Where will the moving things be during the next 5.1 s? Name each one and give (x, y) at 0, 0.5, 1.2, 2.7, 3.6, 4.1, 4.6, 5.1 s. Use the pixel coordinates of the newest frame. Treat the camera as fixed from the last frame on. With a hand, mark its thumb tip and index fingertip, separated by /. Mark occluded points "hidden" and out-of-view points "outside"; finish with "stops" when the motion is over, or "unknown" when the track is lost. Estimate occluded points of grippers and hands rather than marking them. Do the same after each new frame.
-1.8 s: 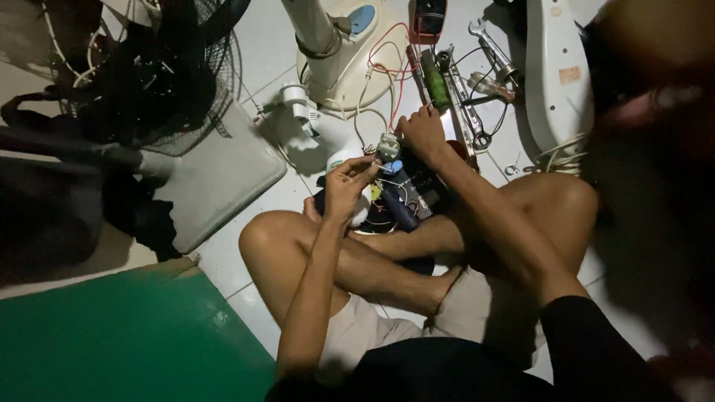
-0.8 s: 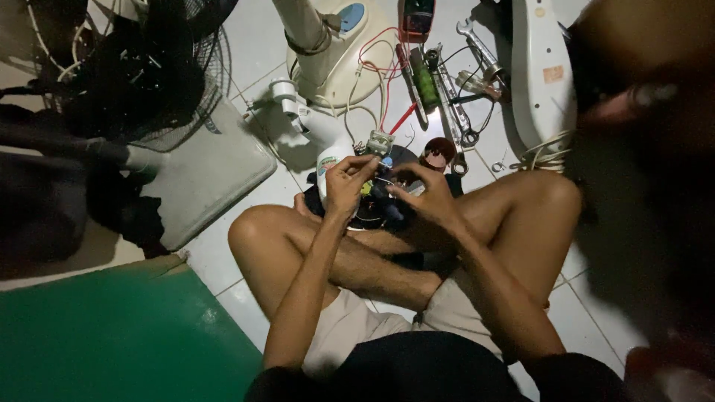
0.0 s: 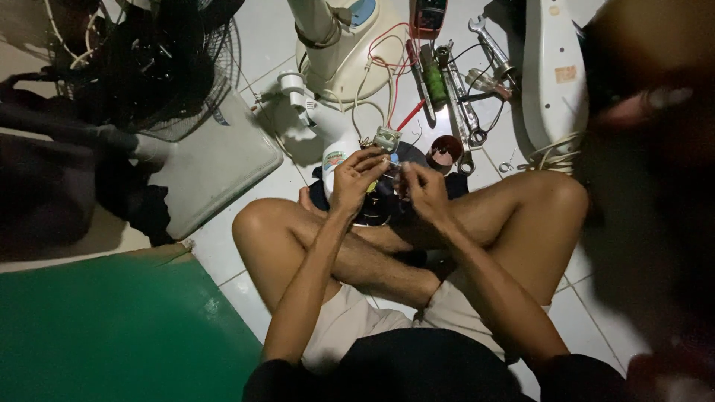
white plastic fan neck joint: (295, 93) (295, 93) (295, 93) (296, 92) (297, 102) (291, 91) (297, 123) (347, 174)
white fan housing with sticker: (337, 142) (337, 142) (337, 142) (337, 142) (337, 142) (335, 174) (341, 178) (339, 165)
thin white motor wires: (394, 165) (390, 182) (390, 182) (390, 182) (390, 182) (390, 182) (390, 182) (377, 191)
left hand: (387, 163)/(379, 148) (387, 163)/(379, 145) (345, 151)/(344, 135) (317, 102)/(287, 94) (316, 96)/(301, 87) (308, 82)/(301, 79) (295, 105)/(307, 88) (376, 177)/(370, 153)
right hand: (400, 170)/(399, 176) (425, 157)/(426, 153) (478, 134)/(487, 128) (502, 157)/(509, 157) (375, 187)/(374, 163) (341, 207)/(348, 171) (348, 205)/(352, 174) (380, 199)/(377, 201)

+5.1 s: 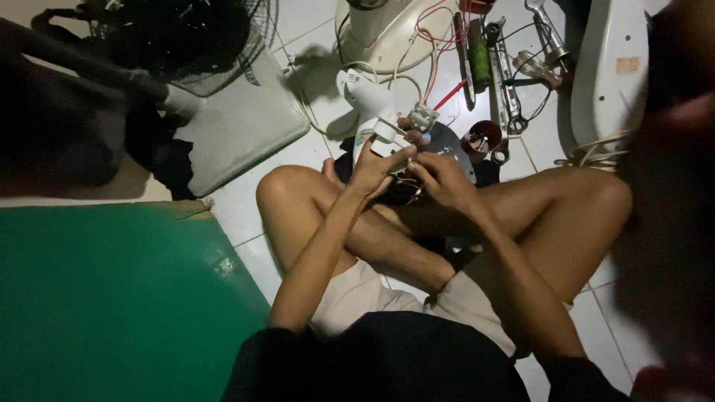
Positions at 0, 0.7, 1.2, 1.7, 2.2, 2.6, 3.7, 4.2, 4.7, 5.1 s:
white plastic fan neck joint: (385, 136) (397, 142) (399, 151) (402, 154) (399, 154) (395, 152) (399, 162) (404, 166) (404, 167) (383, 150)
thin white motor wires: (410, 162) (414, 171) (419, 168) (424, 165) (429, 162) (428, 163) (423, 166) (424, 166) (423, 177) (416, 162)
left hand: (413, 144)/(408, 120) (422, 155)/(413, 136) (435, 155)/(421, 145) (433, 163)/(422, 152) (432, 164)/(420, 151) (422, 152)/(411, 143) (428, 168)/(417, 156) (428, 170)/(418, 163) (407, 150)/(410, 156) (386, 136)/(386, 132)
right hand: (413, 168)/(410, 171) (419, 174)/(412, 182) (410, 178)/(419, 185) (413, 181)/(422, 191) (415, 180)/(424, 188) (419, 179)/(423, 190) (408, 193)/(428, 204) (409, 195)/(421, 202) (431, 180)/(426, 185) (456, 154)/(456, 164)

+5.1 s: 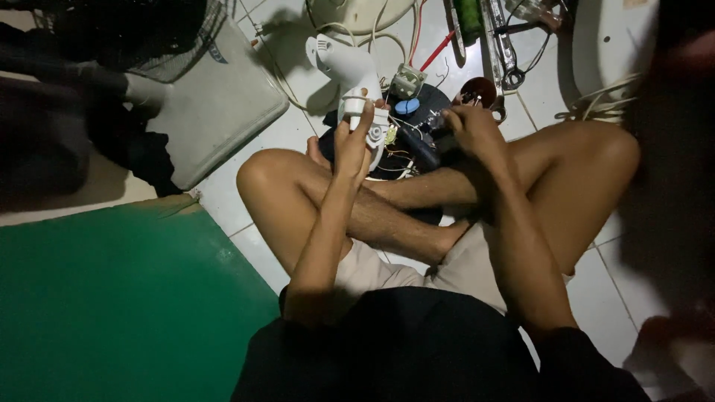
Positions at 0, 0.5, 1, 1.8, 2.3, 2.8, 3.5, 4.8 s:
white plastic fan neck joint: (365, 118) (385, 136) (396, 169) (398, 162) (399, 172) (403, 179) (395, 186) (396, 180)
thin white motor wires: (404, 126) (415, 125) (422, 128) (412, 123) (406, 133) (401, 132) (402, 146) (406, 141)
left hand: (367, 102)/(368, 97) (398, 124)/(393, 117) (413, 135)/(415, 134) (394, 125)/(401, 128) (398, 134)/(404, 135) (405, 148)/(407, 147) (391, 151)/(393, 158) (388, 139)/(389, 154)
right hand: (447, 114)/(447, 125) (446, 121)/(444, 133) (438, 118)/(439, 141) (440, 114)/(433, 95) (418, 143)/(411, 134) (413, 149)/(403, 136) (414, 147)/(414, 139) (419, 145)/(425, 129)

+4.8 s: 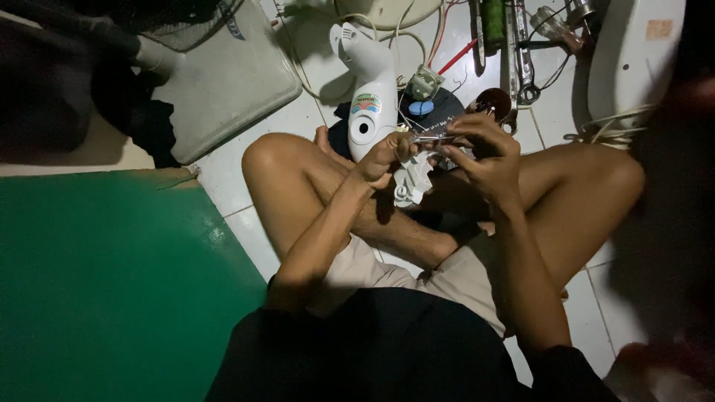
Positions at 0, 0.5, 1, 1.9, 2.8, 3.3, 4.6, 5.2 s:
white plastic fan neck joint: (412, 179) (412, 178) (410, 177) (406, 178) (402, 153) (403, 155) (411, 159) (414, 164)
thin white motor wires: (428, 140) (428, 141) (428, 139) (426, 146) (422, 126) (436, 117) (442, 120) (433, 123)
left hand: (409, 136)/(408, 151) (408, 143)/(395, 155) (405, 143)/(392, 155) (417, 127)/(411, 158) (396, 104)/(411, 118) (405, 108)/(415, 119) (421, 115)/(428, 121) (423, 121)/(435, 132)
right hand: (443, 145)/(451, 129) (449, 139)/(445, 139) (446, 140)/(446, 139) (445, 145)/(441, 143) (473, 125)/(469, 119) (471, 119)/(468, 115) (475, 134)/(470, 121) (486, 130)/(483, 123)

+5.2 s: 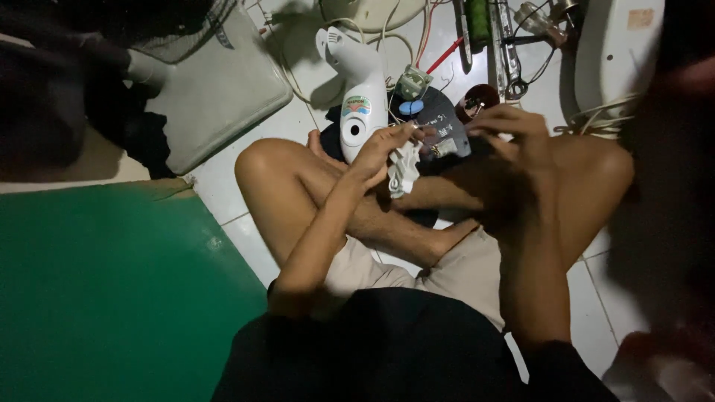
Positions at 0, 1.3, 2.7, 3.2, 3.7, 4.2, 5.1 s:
white plastic fan neck joint: (403, 168) (409, 174) (409, 130) (418, 136) (413, 128) (408, 124) (408, 120)
thin white motor wires: (420, 127) (428, 137) (429, 147) hidden hidden hidden hidden
left hand: (410, 125)/(422, 135) (419, 136)/(425, 140) (414, 125)/(405, 99) (430, 158)/(417, 104) (441, 147)/(416, 107) (434, 138)/(414, 108) (428, 135)/(411, 108)
right hand: (472, 132)/(468, 125) (451, 147)/(436, 135) (443, 141)/(440, 137) (443, 148)/(440, 145) (431, 127)/(444, 113) (443, 114)/(420, 106) (441, 116)/(424, 103)

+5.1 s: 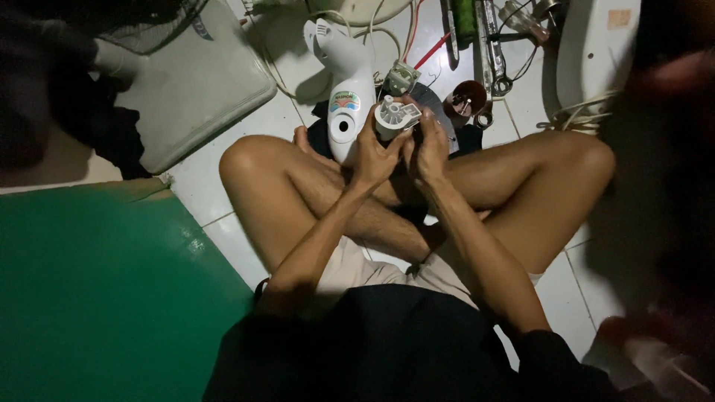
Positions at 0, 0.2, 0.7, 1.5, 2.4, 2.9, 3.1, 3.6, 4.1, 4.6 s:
white plastic fan neck joint: (394, 117) (394, 116) (389, 117) (393, 118) (400, 117) (413, 110) (420, 111) (471, 96) (512, 95) (465, 114)
white fan housing with sticker: (351, 86) (351, 86) (351, 86) (351, 86) (351, 86) (351, 86) (353, 81) (366, 57) (355, 101) (362, 111)
thin white motor wires: hidden hidden (417, 113) hidden hidden hidden hidden (403, 161) (403, 161) hidden
left hand: (414, 132)/(397, 104) (414, 126)/(402, 107) (406, 116)/(388, 106) (408, 117)/(394, 110) (427, 130)/(404, 104) (413, 140)/(401, 96) (392, 128)/(373, 81) (369, 30)/(335, 6) (428, 101)/(422, 74) (440, 130)/(431, 90)
right hand: (427, 113)/(410, 100) (429, 109)/(410, 99) (443, 101)/(415, 94) (423, 107)/(408, 92) (431, 108)/(418, 93) (412, 142)/(424, 101) (416, 136)/(431, 98) (449, 112)/(484, 76) (473, 108)/(513, 72) (448, 120)/(478, 95)

